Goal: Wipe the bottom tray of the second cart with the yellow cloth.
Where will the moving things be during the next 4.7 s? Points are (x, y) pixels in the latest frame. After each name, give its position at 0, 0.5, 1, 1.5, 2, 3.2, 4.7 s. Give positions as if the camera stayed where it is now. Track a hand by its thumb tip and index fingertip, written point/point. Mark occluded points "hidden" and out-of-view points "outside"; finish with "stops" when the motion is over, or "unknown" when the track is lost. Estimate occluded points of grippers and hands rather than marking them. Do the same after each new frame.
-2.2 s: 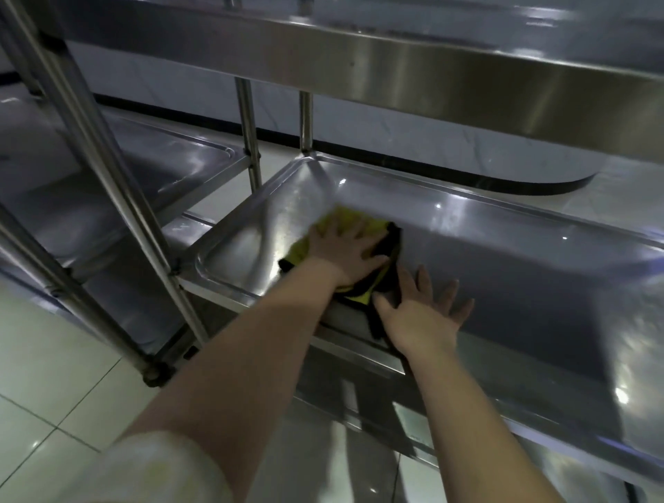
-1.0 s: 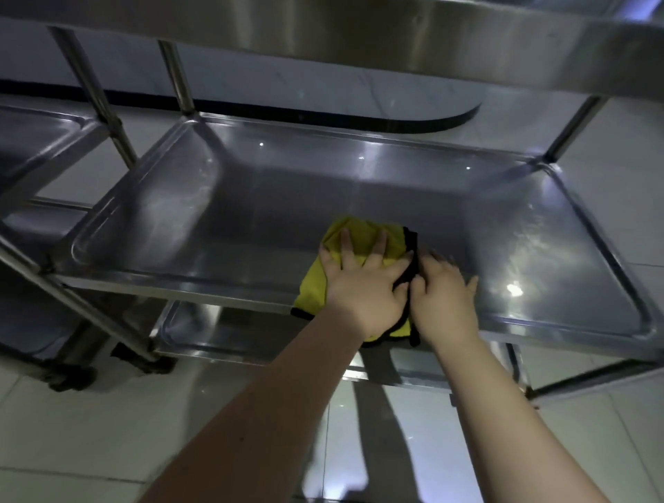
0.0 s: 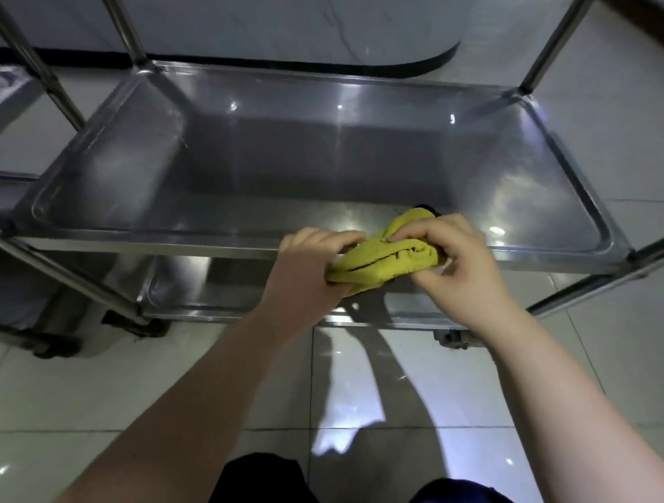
yellow cloth with black trim: (384, 257) (411, 362) (426, 331) (436, 308) (450, 296) (465, 269) (411, 244)
left hand: (358, 272)/(367, 233) (384, 361)/(387, 347) (402, 321)/(391, 306) (381, 289)/(380, 269) (369, 292)/(367, 269) (377, 291)/(365, 266) (353, 260)/(352, 241)
right hand: (401, 262)/(391, 238) (445, 362)/(443, 341) (452, 324)/(467, 318) (418, 295)/(436, 274) (414, 283)/(432, 264) (432, 258)/(454, 247) (394, 254)/(396, 231)

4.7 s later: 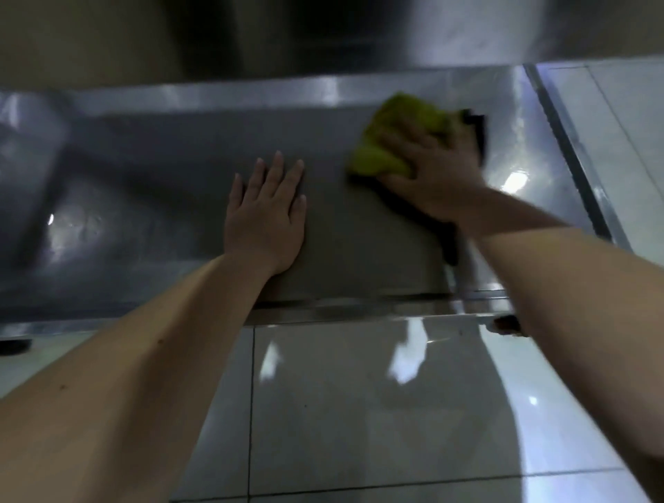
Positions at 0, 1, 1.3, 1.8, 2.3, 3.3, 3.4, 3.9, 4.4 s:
yellow cloth with black trim: (417, 150) (358, 250) (279, 260) (261, 259) (254, 251) (33, 246) (18, 243) (217, 204) (108, 199)
left hand: (300, 193)/(296, 155) (284, 187)/(294, 153) (209, 239)/(226, 200) (316, 274)/(312, 221) (305, 250)/(299, 205) (90, 239)/(70, 199) (72, 229)/(52, 197) (260, 205)/(254, 166) (153, 190)/(136, 157)
right hand: (383, 175)/(386, 128) (310, 278)/(308, 228) (205, 288)/(209, 234) (334, 257)/(341, 209) (335, 252)/(332, 211) (264, 235)/(274, 194) (264, 236)/(273, 194) (276, 234)/(290, 190) (262, 208)/(278, 164)

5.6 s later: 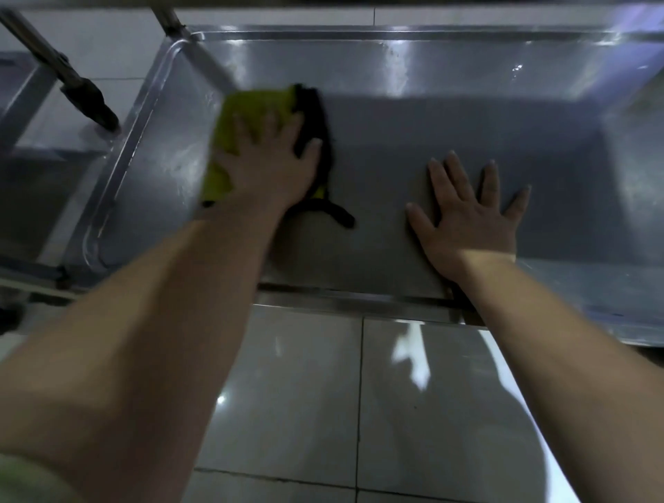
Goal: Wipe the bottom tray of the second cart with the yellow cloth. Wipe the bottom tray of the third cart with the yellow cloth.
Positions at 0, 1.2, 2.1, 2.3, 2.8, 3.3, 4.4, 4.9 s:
yellow cloth with black trim: (268, 148) (202, 217) (206, 205) (324, 195) (417, 247) (428, 259) hidden hidden
left hand: (317, 138)/(296, 112) (249, 209)/(234, 173) (249, 193)/(230, 161) (375, 206)/(367, 160) (395, 252)/(418, 221) (405, 273)/(381, 191) unknown
right hand: (411, 202)/(435, 157) (295, 242)/(296, 196) (319, 237)/(324, 197) (354, 219)/(355, 192) (446, 216)/(455, 185) (493, 264)/(480, 239) unknown

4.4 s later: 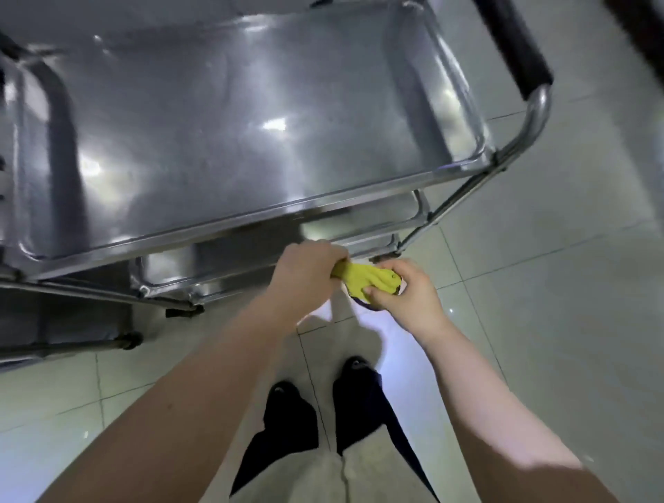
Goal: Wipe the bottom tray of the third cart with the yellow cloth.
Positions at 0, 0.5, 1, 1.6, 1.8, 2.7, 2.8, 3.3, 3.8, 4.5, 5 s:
yellow cloth with black trim: (365, 280) outside outside outside outside outside outside outside outside outside (194, 108)
left hand: (334, 279)/(344, 265) (621, 243)/(636, 233) outside outside outside outside outside outside outside outside (214, 109)/(211, 111)
right hand: (365, 293)/(372, 266) outside outside outside outside outside outside outside outside outside (178, 110)/(175, 112)

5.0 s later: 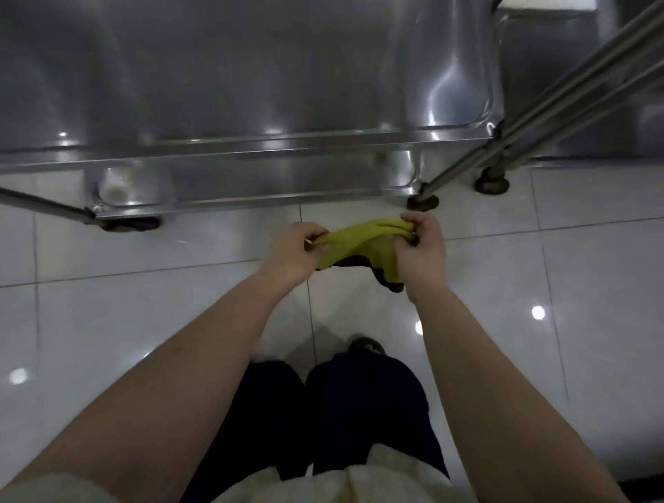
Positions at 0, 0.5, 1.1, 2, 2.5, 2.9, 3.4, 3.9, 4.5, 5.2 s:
yellow cloth with black trim: (365, 246) (365, 210) (388, 184) (325, 155) (362, 142) (313, 129) (399, 133) (318, 164) (320, 163) (231, 169)
left hand: (326, 246)/(332, 244) (337, 208)/(340, 202) (324, 179)/(328, 161) (288, 164)/(283, 136) (280, 156)/(279, 135) (272, 155)/(270, 128) (271, 151)/(267, 131) (267, 151)/(266, 131) (241, 145)/(242, 125) (194, 170)/(189, 147)
right hand: (397, 238)/(402, 216) (387, 201)/(388, 192) (364, 176)/(396, 162) (298, 165)/(300, 135) (336, 149)/(343, 117) (284, 138)/(290, 109) (372, 129)/(387, 106) (293, 171)/(294, 143) (290, 166)/(300, 139) (199, 175)/(197, 151)

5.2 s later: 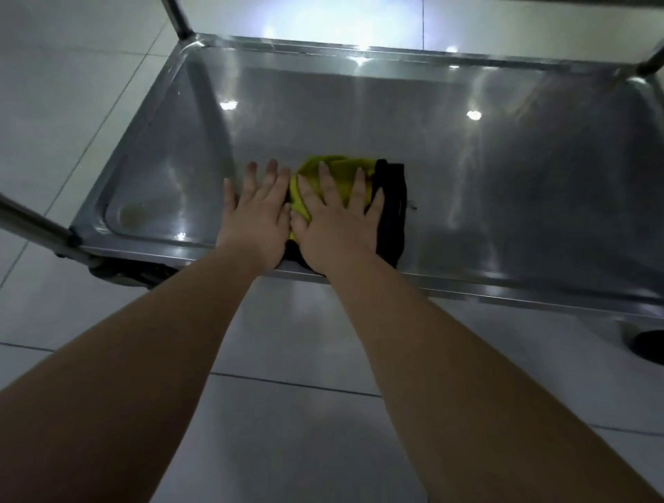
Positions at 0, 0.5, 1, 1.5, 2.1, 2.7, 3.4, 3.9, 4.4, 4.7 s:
yellow cloth with black trim: (345, 213) (543, 195) (329, 173) (420, 162) (305, 208) (172, 199) (229, 178) (171, 155) (329, 153) (223, 174)
left hand: (283, 201)/(285, 164) (287, 201)/(286, 167) (271, 199)/(267, 161) (280, 195)/(279, 164) (283, 191)/(288, 163) (218, 194)/(201, 164) (273, 172)/(257, 143) (216, 152)/(197, 126) (372, 164)/(364, 133) (266, 179)/(252, 146)
right hand: (289, 210)/(297, 172) (490, 177)/(520, 154) (281, 178)/(284, 146) (371, 155)/(388, 127) (356, 186)/(343, 159) (328, 209)/(338, 179) (322, 213)/(331, 176) (324, 211)/(340, 173) (326, 205)/(379, 156) (316, 218)/(369, 163)

